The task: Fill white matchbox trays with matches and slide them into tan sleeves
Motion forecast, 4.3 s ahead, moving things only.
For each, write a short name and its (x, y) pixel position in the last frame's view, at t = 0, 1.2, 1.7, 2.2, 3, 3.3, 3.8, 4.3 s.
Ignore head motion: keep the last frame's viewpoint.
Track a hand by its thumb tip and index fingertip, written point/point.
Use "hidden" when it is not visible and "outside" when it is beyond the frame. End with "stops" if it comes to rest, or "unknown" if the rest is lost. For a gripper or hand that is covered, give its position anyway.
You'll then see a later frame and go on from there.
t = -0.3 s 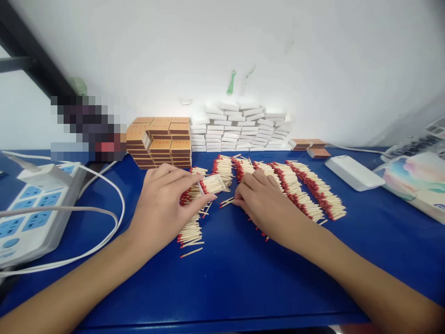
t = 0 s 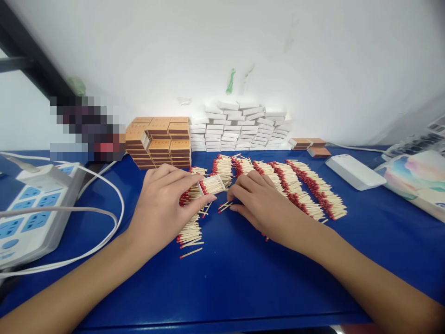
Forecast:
red-tipped match: (225, 207) (228, 207) (229, 197) (222, 194) hidden hidden hidden hidden
right hand: (232, 202)/(233, 205) (231, 204)/(237, 208) (237, 189)/(240, 194) (233, 187)/(235, 192) (231, 192)/(229, 190) (229, 196)/(226, 194) (229, 196)/(225, 192) (227, 196)/(232, 199)

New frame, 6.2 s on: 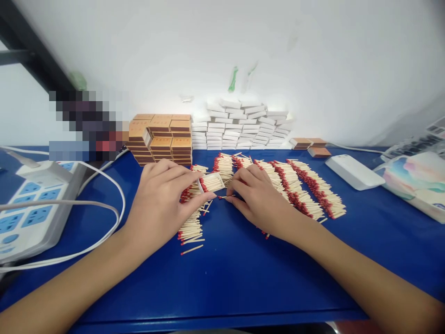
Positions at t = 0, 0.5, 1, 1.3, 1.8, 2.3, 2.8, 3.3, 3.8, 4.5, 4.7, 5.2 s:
white matchbox tray: (212, 183) (212, 184) (212, 186) (214, 191) (213, 190) (213, 190) (212, 188) (212, 188) (212, 189) (213, 188) (211, 189) (222, 196)
red-tipped match: hidden hidden hidden (234, 196) (230, 197) (227, 201) (223, 203) (224, 203) (225, 203) (223, 204) (224, 205) (224, 192)
left hand: (212, 194)/(204, 176) (212, 197)/(203, 180) (212, 197)/(204, 183) (215, 202)/(208, 187) (213, 202)/(208, 185) (214, 200)/(206, 185) (213, 199)/(205, 185) (213, 199)/(206, 185) (213, 199)/(206, 183) (213, 200)/(207, 182) (212, 199)/(206, 182) (223, 210)/(215, 189)
right hand: (228, 194)/(229, 196) (229, 195)/(232, 196) (231, 192)/(234, 195) (236, 183)/(238, 188) (240, 193)/(229, 195) (234, 195)/(237, 200) (231, 197)/(235, 200) (229, 200)/(235, 202) (236, 195)/(237, 201) (226, 202)/(230, 204) (230, 199)/(234, 204) (233, 189)/(234, 191)

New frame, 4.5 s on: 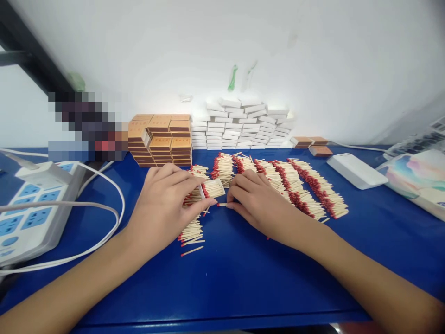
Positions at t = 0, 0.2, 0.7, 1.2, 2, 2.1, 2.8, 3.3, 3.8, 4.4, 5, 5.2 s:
white matchbox tray: (213, 189) (211, 190) (222, 197) (225, 201) (223, 198) (224, 198) (221, 192) (225, 200) (229, 209) (203, 170) (213, 180) (214, 182)
tan matchbox sleeve: (181, 143) (181, 143) (181, 143) (181, 143) (181, 143) (181, 143) (181, 143) (181, 143) (178, 144) (234, 157) (235, 174) (237, 173)
red-tipped match: (223, 205) (225, 206) (224, 193) hidden hidden hidden hidden hidden hidden hidden hidden hidden
left hand: (213, 201)/(207, 183) (212, 200)/(206, 183) (223, 211)/(215, 190) (226, 215)/(217, 195) (225, 212)/(217, 192) (226, 211)/(218, 192) (219, 206)/(213, 187) (224, 214)/(220, 192) (231, 226)/(224, 201) (206, 182)/(194, 167) (215, 194)/(206, 176) (213, 195)/(207, 176)
right hand: (227, 203)/(231, 205) (230, 200)/(235, 205) (234, 190)/(234, 192) (234, 195)/(228, 195) (240, 195)/(228, 195) (242, 196)/(226, 196) (287, 143)/(288, 150) (276, 146)/(279, 154) (179, 142)/(195, 151) (239, 152)/(250, 172) (244, 171)/(247, 189) (246, 166)/(249, 188)

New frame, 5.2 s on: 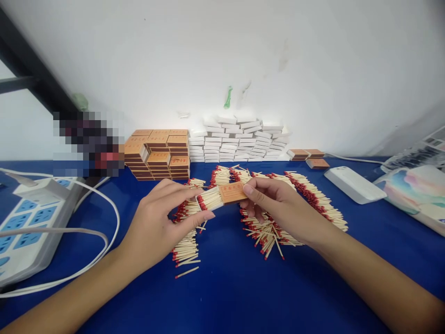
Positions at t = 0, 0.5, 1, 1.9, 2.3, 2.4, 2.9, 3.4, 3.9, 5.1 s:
tan matchbox sleeve: (233, 192) (229, 197) (214, 230) (330, 149) (303, 161) (301, 162) (300, 161) (300, 161) (302, 162) hidden
left hand: (210, 213)/(204, 194) (211, 216)/(206, 194) (226, 263)/(220, 203) (213, 221)/(217, 209) (212, 224)/(216, 214) (211, 222)/(215, 212) (212, 223)/(216, 214) (212, 223)/(217, 215) (211, 224)/(218, 215) (208, 219)/(215, 211)
right hand: (241, 185)/(245, 205) (239, 191)/(239, 191) (221, 225)/(197, 216) (326, 150)/(331, 157) (305, 159)/(313, 172) (305, 159)/(313, 170) (295, 163)/(306, 166) (298, 161)/(305, 165) (300, 162)/(329, 165) (292, 156)/(289, 160)

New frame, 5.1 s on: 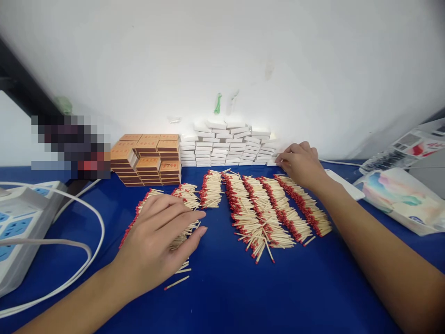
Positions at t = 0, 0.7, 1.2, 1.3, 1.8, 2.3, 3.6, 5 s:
white matchbox tray: (277, 159) (266, 161) (214, 239) (214, 240) (215, 237) stops
left hand: (200, 226)/(206, 217) (201, 225)/(205, 212) (209, 243)/(208, 232) stops
right hand: (281, 161)/(278, 164) (278, 169)/(273, 172) (233, 219)/(226, 222) (250, 197)/(244, 202) (248, 217)/(248, 222) (247, 215)/(255, 222) (246, 223)/(253, 228) (246, 221)/(257, 228)

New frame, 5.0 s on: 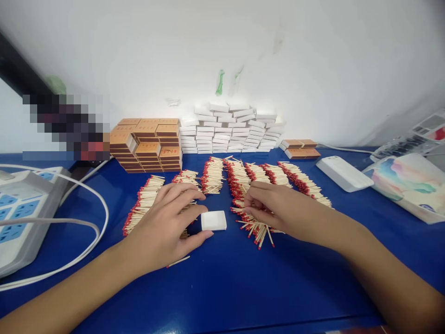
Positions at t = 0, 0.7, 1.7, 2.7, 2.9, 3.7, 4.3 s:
red-tipped match: hidden (219, 217) (216, 228) stops
left hand: (209, 228)/(207, 215) (211, 231)/(209, 216) (213, 233)/(209, 216) stops
right hand: (246, 206)/(256, 213) (233, 215)/(234, 219) (248, 206)/(258, 213) (237, 213)/(234, 217) (255, 193)/(254, 198) (253, 206)/(261, 210) (238, 218)/(241, 222)

